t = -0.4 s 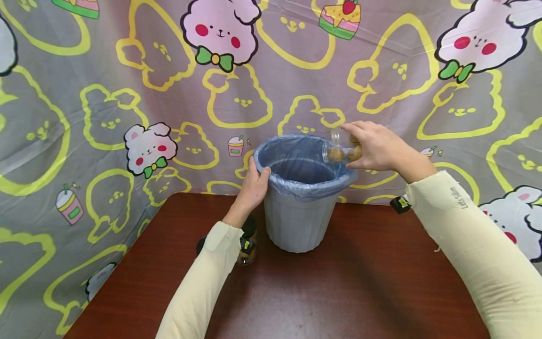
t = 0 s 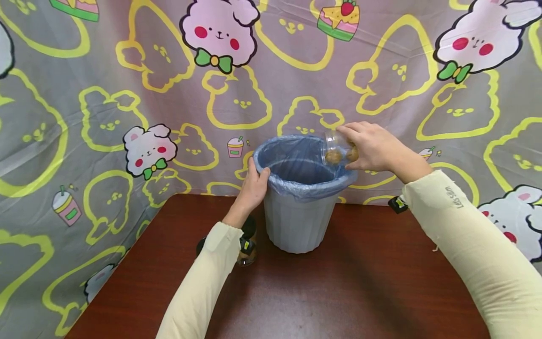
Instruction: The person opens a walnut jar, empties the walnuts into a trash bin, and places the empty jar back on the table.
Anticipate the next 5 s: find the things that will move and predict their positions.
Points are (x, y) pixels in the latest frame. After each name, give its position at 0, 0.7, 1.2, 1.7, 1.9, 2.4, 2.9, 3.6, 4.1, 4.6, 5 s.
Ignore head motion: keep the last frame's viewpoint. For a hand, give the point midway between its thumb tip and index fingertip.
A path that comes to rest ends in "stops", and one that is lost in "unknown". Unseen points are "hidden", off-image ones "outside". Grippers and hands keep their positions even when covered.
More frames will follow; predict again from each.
clear plastic jar: (341, 148) (338, 148) (336, 150) (333, 148) (332, 149) (329, 149) (331, 149) (355, 139) (368, 149) (377, 158) (386, 170)
right hand: (342, 149) (339, 150) (338, 151) (335, 152) (335, 150) (332, 149) (333, 149) (358, 140) (369, 148) (378, 157) (387, 170)

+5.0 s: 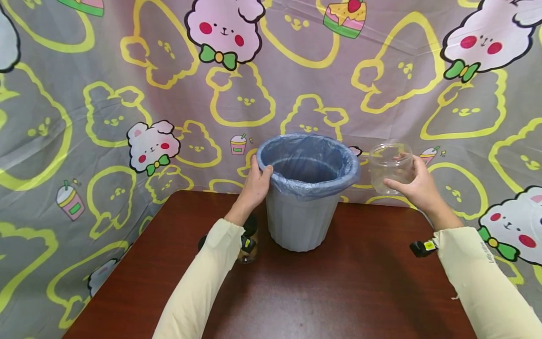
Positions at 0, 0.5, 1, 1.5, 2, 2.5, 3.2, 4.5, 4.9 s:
clear plastic jar: (390, 169) (388, 195) (380, 214) (374, 225) (370, 231) stops
right hand: (391, 169) (389, 193) (385, 212) (377, 223) (373, 229) (372, 232) (375, 234) (378, 251) (358, 252)

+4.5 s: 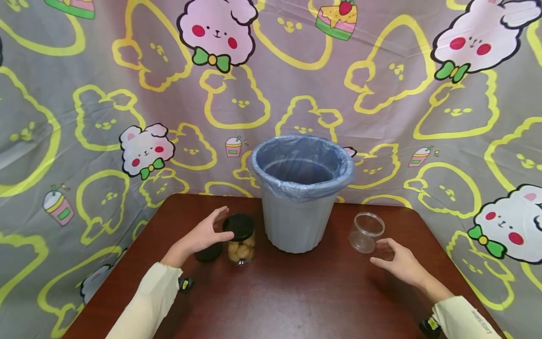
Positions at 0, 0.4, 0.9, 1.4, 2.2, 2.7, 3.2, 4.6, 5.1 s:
clear plastic jar: (240, 247) (240, 247) (240, 247) (239, 246) (239, 247) (240, 248) (245, 252) (275, 257) (281, 257)
black round jar lid: (239, 227) (239, 227) (239, 227) (237, 226) (237, 227) (239, 227) (248, 231) (289, 242) (299, 244)
left hand: (229, 220) (225, 233) (230, 241) (236, 246) (239, 242) (242, 242) (247, 245) (275, 254) (283, 257)
right hand: (374, 251) (354, 253) (333, 245) (314, 241) (294, 244) (289, 246) (287, 246) (293, 241) (294, 242)

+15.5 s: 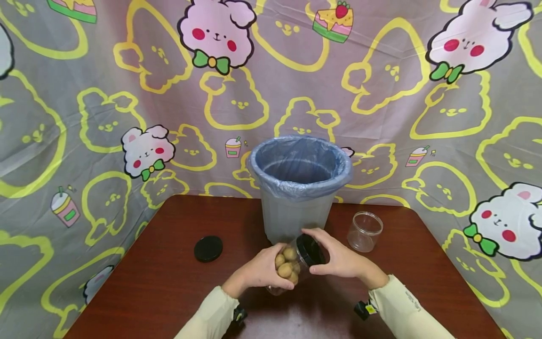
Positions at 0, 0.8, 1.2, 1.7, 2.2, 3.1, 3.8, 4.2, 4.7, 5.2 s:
black round jar lid: (311, 250) (311, 246) (311, 248) (313, 244) (312, 245) (314, 246) (313, 247) (313, 249) (316, 247) (321, 245)

